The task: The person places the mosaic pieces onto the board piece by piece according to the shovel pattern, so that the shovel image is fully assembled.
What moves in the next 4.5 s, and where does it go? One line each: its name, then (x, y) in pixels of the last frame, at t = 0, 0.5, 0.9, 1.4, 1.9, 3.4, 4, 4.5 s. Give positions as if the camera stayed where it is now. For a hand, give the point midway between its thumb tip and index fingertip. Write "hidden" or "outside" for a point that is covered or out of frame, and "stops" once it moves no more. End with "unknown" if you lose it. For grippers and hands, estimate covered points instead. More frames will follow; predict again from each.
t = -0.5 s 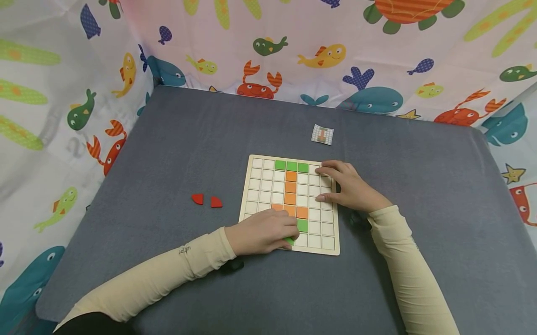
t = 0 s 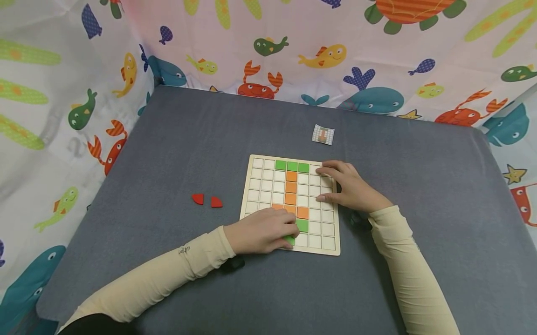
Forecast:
red quarter-circle tile: (198, 198) (198, 198) (198, 198) (198, 198) (199, 197) (250, 213) (267, 228) (272, 238)
left hand: (294, 242) (273, 214) (247, 198) (214, 199) (206, 199) (257, 215) (274, 231) (278, 241)

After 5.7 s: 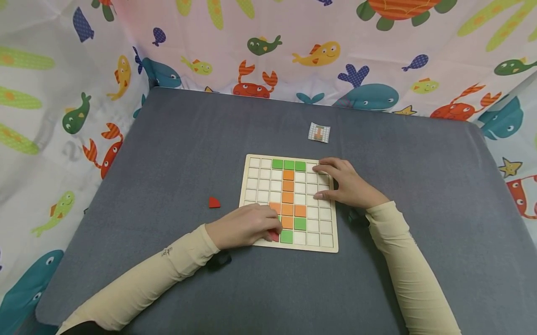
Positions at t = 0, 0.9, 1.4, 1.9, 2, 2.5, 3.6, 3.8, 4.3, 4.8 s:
red quarter-circle tile: (214, 202) (214, 202) (214, 202) (214, 202) (215, 202) (218, 201) (228, 197) (234, 196) (254, 206) (274, 219)
left hand: (279, 238) (272, 228) (232, 209) (223, 204) (224, 203) (228, 204) (235, 200) (241, 199) (259, 208) (278, 221)

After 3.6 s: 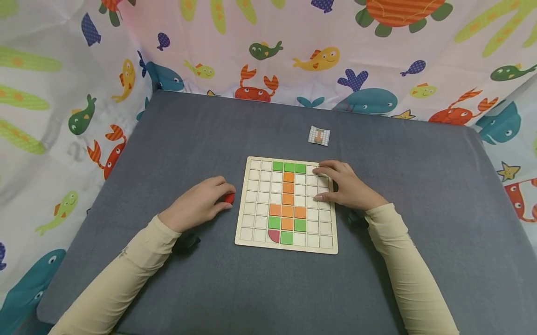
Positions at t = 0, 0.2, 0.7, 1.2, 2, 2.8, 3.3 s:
red quarter-circle tile: (229, 198) (235, 197) (255, 207) (274, 220) (294, 228) (301, 238) hidden
left hand: (236, 201) (242, 200) (259, 209) (279, 222) (297, 230) (303, 241) unknown

